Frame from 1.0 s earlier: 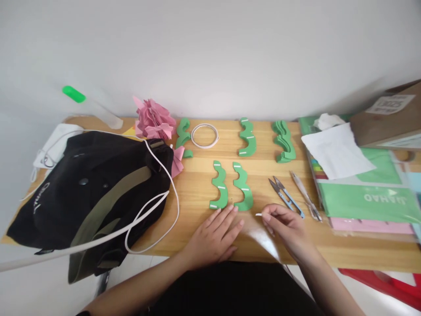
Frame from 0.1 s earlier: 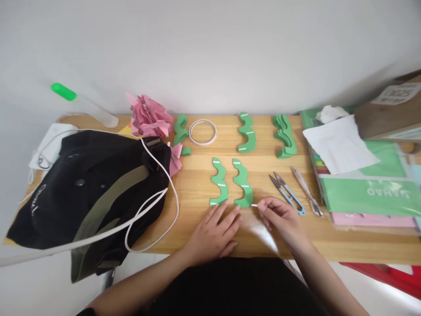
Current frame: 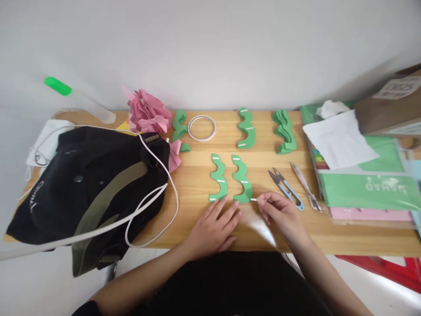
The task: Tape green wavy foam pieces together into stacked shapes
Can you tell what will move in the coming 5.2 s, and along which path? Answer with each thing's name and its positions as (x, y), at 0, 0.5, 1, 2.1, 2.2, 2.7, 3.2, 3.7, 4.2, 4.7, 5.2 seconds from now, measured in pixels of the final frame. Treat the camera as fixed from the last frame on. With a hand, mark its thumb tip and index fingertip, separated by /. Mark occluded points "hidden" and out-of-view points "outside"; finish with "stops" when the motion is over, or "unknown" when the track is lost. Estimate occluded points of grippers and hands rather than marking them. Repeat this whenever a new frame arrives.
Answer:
green wavy foam piece: (242, 179) (242, 179) (242, 179) (242, 179) (242, 179) (242, 179) (242, 179) (242, 179) (242, 179) (243, 182) (252, 130)
small white tape strip: (254, 200) (247, 201) (239, 203) (237, 201) (237, 201) (237, 199) (236, 199) (237, 199) (237, 198) (237, 202) (246, 145)
left hand: (237, 236)/(239, 213) (236, 236)/(240, 215) (236, 235)/(240, 214) (236, 235)/(240, 213) (235, 235)/(240, 212) (236, 235)/(239, 211) (237, 235)/(239, 210) (237, 235)/(238, 210) (234, 233)/(238, 212) (222, 186)/(223, 168) (226, 147)/(228, 139)
right hand: (258, 199)/(258, 205) (250, 200)/(253, 206) (239, 200)/(245, 208) (239, 200)/(241, 207) (240, 201)/(241, 207) (240, 201)/(241, 207) (239, 199)/(245, 202) (246, 213)/(239, 203) (255, 189)/(250, 183) (249, 189)/(251, 196) (258, 126)/(264, 133)

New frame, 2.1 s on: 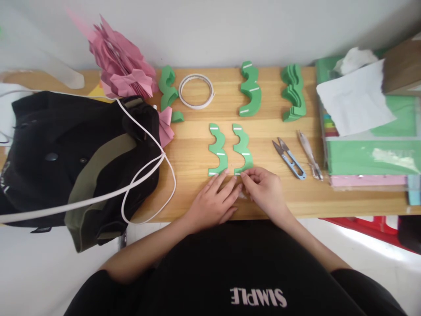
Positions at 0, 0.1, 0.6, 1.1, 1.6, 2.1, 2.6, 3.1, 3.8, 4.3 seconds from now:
green wavy foam piece: (243, 149) (243, 149) (243, 149) (243, 149) (243, 149) (243, 149) (245, 154) (260, 86) (253, 91) (256, 89)
small white tape strip: (237, 174) (238, 174) (238, 172) (237, 172) (237, 172) (237, 171) (237, 175) (250, 108) (244, 112) (247, 111)
left hand: (236, 206)/(240, 185) (235, 206)/(241, 185) (236, 206)/(240, 184) (238, 206)/(239, 183) (237, 206)/(239, 183) (235, 205)/(239, 185) (222, 158)/(223, 138) (226, 113)/(228, 105) (240, 117)/(246, 106) (173, 87)/(179, 91)
right hand: (241, 173)/(242, 180) (241, 173)/(242, 180) (241, 174)/(241, 179) (240, 172)/(246, 175) (247, 185)/(239, 176) (258, 161)/(252, 155) (251, 161)/(253, 168) (267, 82)/(274, 91) unknown

